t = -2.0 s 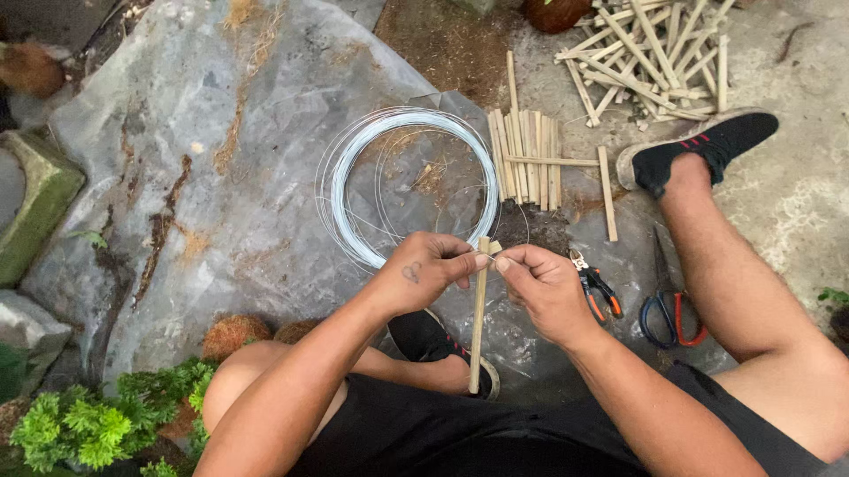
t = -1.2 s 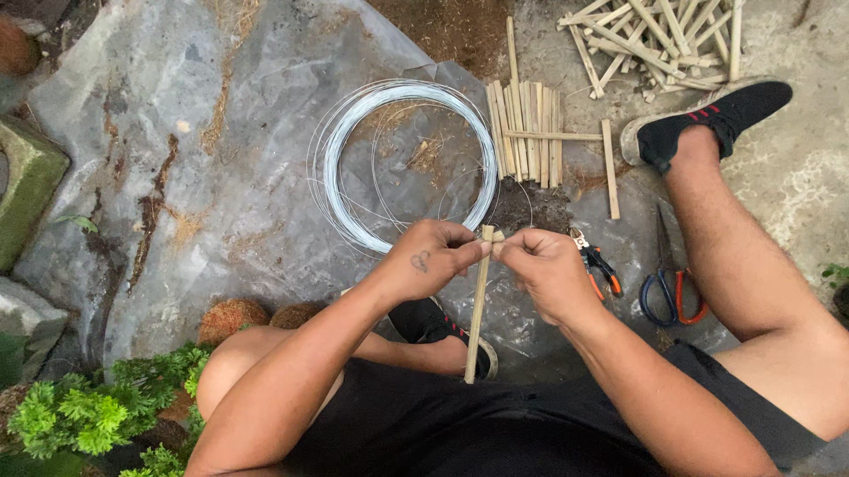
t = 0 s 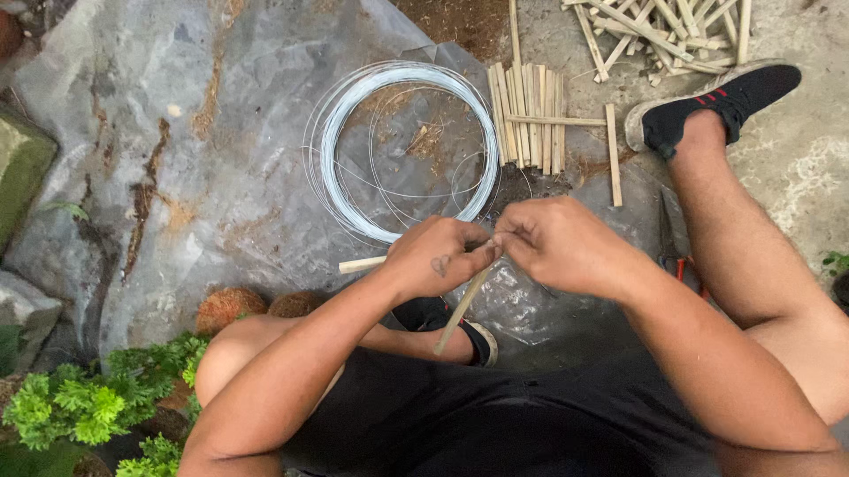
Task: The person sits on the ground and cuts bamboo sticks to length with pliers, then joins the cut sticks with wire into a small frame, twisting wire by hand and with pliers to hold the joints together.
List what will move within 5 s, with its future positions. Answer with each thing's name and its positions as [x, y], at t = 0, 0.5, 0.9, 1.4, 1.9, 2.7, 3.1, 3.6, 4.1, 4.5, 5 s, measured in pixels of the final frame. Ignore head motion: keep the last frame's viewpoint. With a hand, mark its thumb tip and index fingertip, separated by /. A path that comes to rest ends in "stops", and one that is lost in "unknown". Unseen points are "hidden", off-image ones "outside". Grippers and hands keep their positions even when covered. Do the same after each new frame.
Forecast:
pair of crossed bamboo sticks: [471, 291] [483, 287] [483, 296] [484, 320] [473, 310] [483, 306] [486, 310] [487, 329] [477, 314] [492, 298] [485, 301]
thin wire strand: [495, 238] [506, 252] [507, 265] [507, 280] [506, 278] [504, 274] [508, 277] [496, 277] [505, 271] [512, 265] [515, 259]
left hand: [496, 252]/[487, 255] [496, 255]/[487, 265] [493, 259]/[485, 272] [500, 280]/[495, 294] [494, 281]/[483, 280] [496, 273]/[483, 287] [500, 276]/[485, 293] [499, 306]/[490, 313] [497, 273]/[491, 275] [506, 266]/[494, 273] [504, 264]/[490, 275]
right hand: [504, 242]/[504, 239] [519, 258]/[510, 258] [520, 277]/[514, 276] [513, 283]/[505, 279] [501, 272]/[493, 260] [518, 288]/[517, 282] [521, 293]/[516, 291] [504, 275]/[498, 274] [514, 289]/[514, 279] [523, 273]/[521, 265] [521, 270]/[506, 252]

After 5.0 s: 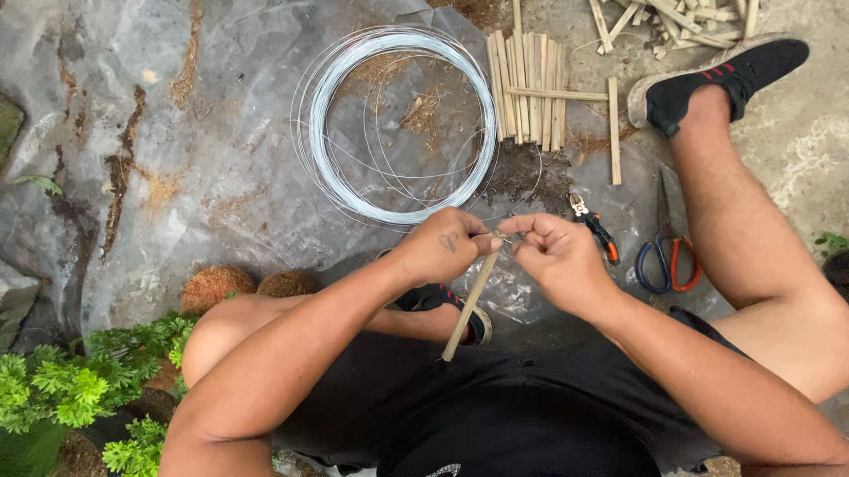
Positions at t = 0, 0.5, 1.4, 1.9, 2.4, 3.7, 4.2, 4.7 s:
pair of crossed bamboo sticks: [480, 281] [481, 291] [462, 386] [472, 267] [448, 264] [425, 280] [422, 279] [418, 277]
orange and black cutting pliers: [590, 225] [590, 225] [590, 225] [590, 225] [586, 213] [502, 248] stops
thin wire strand: [511, 238] [502, 245] [493, 221] [487, 206] [477, 215] hidden hidden hidden
left hand: [500, 243]/[485, 255] [501, 255]/[489, 262] [498, 364]/[503, 369] [486, 226]/[485, 235] [470, 226]/[466, 229] [457, 241]/[441, 237] [457, 239]/[440, 236] [450, 239]/[437, 234]
right hand: [517, 250]/[502, 232] [522, 250]/[506, 250] [536, 362]/[531, 362] [569, 189]/[581, 187] [558, 223]/[554, 218] [528, 276]/[529, 215] [523, 275]/[516, 220] [514, 276]/[517, 248]

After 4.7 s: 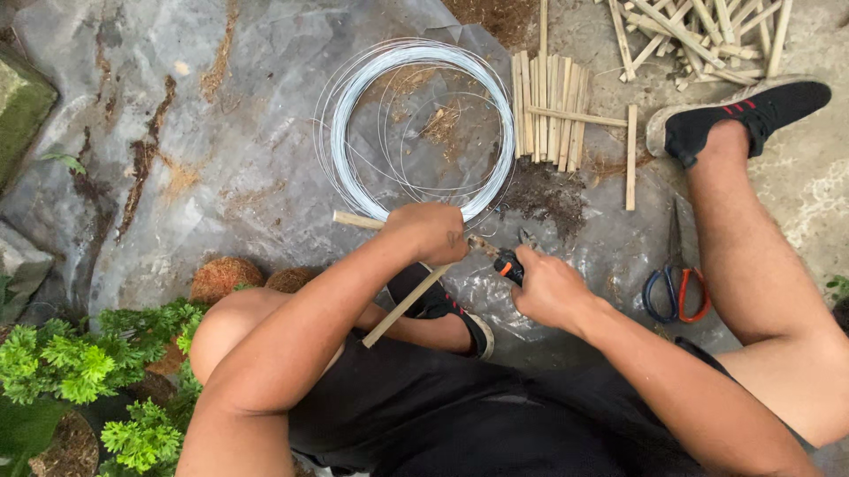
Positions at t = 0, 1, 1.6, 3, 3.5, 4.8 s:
pair of crossed bamboo sticks: [424, 285] [466, 243] [469, 195] [470, 213] [472, 213] [475, 198]
orange and black cutting pliers: [505, 262] [597, 241] [603, 254] stops
gray metal pliers: [540, 261] [540, 261] [549, 249] [515, 267] [515, 245] [510, 258]
left hand: [459, 250]/[446, 244] [484, 217]/[473, 215] [475, 186]/[480, 180] [480, 230]/[487, 210] [489, 211]/[482, 217] [479, 202]/[483, 203]
right hand: [520, 292]/[525, 265] [569, 247]/[610, 229] [529, 259]/[531, 252] [518, 302]/[485, 271] [529, 275]/[526, 234] [503, 283]/[475, 264]

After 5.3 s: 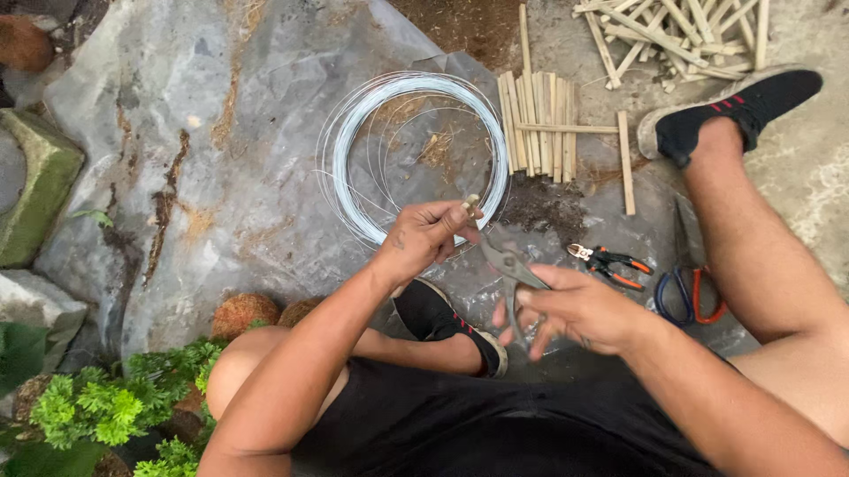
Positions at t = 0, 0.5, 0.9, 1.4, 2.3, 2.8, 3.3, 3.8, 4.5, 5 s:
gray metal pliers: [515, 276] [509, 282] [519, 258] [510, 286] [511, 273] [515, 273] [517, 280] [516, 286] [517, 278] [514, 254]
left hand: [465, 207]/[480, 216] [468, 218]/[485, 220] [483, 220]/[490, 221] [463, 210]/[484, 214] [475, 213]/[488, 219] [471, 207]/[487, 218] [466, 208]/[484, 212] [467, 220]/[487, 212] [468, 222]/[489, 202] [472, 201]/[486, 202]
right hand: [520, 291]/[491, 279] [518, 293]/[475, 284] [536, 278]/[531, 254] [533, 296]/[474, 284] [517, 288]/[498, 291] [526, 291]/[492, 276] [544, 296]/[485, 290] [543, 307]/[474, 296] [541, 296]/[478, 286] [536, 280]/[495, 269]

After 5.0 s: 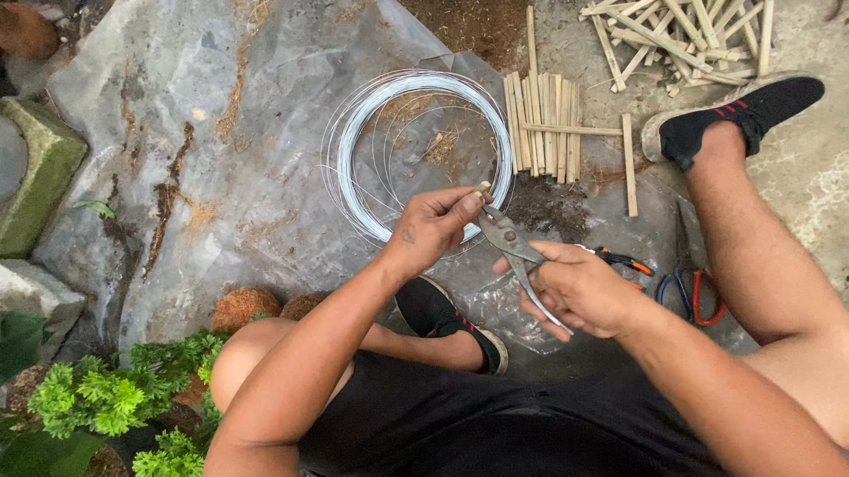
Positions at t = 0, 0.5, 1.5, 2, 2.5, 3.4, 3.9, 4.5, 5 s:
pair of crossed bamboo sticks: [478, 195] [442, 212] [456, 210] [467, 215] [469, 215] [473, 223] [472, 228] [481, 235] [483, 253]
orange and black cutting pliers: [612, 258] [612, 258] [583, 246] [498, 237] [489, 234] [493, 231] [491, 233] [535, 239] [521, 233]
gray metal pliers: [517, 253] [553, 241] [545, 277] stops
left hand: [477, 199]/[490, 200] [442, 172]/[461, 173] [446, 174]/[454, 158] [466, 187]/[468, 166] [470, 186]/[470, 166] [476, 195]/[479, 176] [477, 201]/[477, 184] [467, 196]/[483, 210] [479, 216]/[493, 226]
right hand: [540, 279]/[498, 268] [554, 266]/[545, 262] [573, 246]/[572, 247] [497, 258]/[492, 243] [497, 257]/[495, 225] [497, 251]/[489, 237] [492, 258]/[489, 249] [533, 251]/[555, 207] [540, 246]/[551, 195]

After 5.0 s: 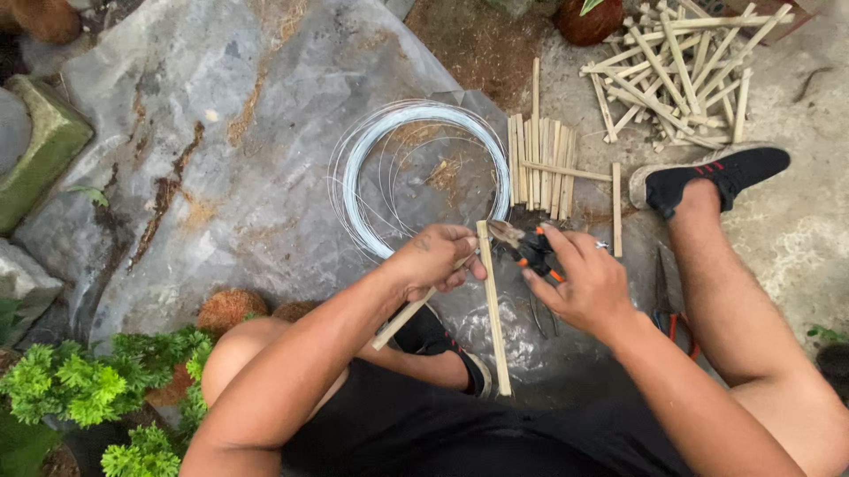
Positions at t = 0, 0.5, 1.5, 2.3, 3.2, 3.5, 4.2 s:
pair of crossed bamboo sticks: [475, 277] [476, 279] [481, 282] [477, 278] [482, 278] [484, 277] [461, 238]
orange and black cutting pliers: [529, 248] [547, 264] [555, 257] [564, 257] [537, 252] [535, 253] [587, 247]
left hand: [475, 240]/[487, 252] [471, 246]/[486, 251] [475, 249]/[491, 252] [471, 248]/[490, 248] [475, 245]/[492, 250] [468, 249]/[490, 245] [461, 194]/[479, 207]
right hand: [530, 274]/[545, 227] [533, 278]/[549, 232] [549, 281]/[566, 235] [551, 278]/[580, 228] [548, 275]/[563, 226] [541, 278]/[558, 228] [569, 259]/[593, 226]

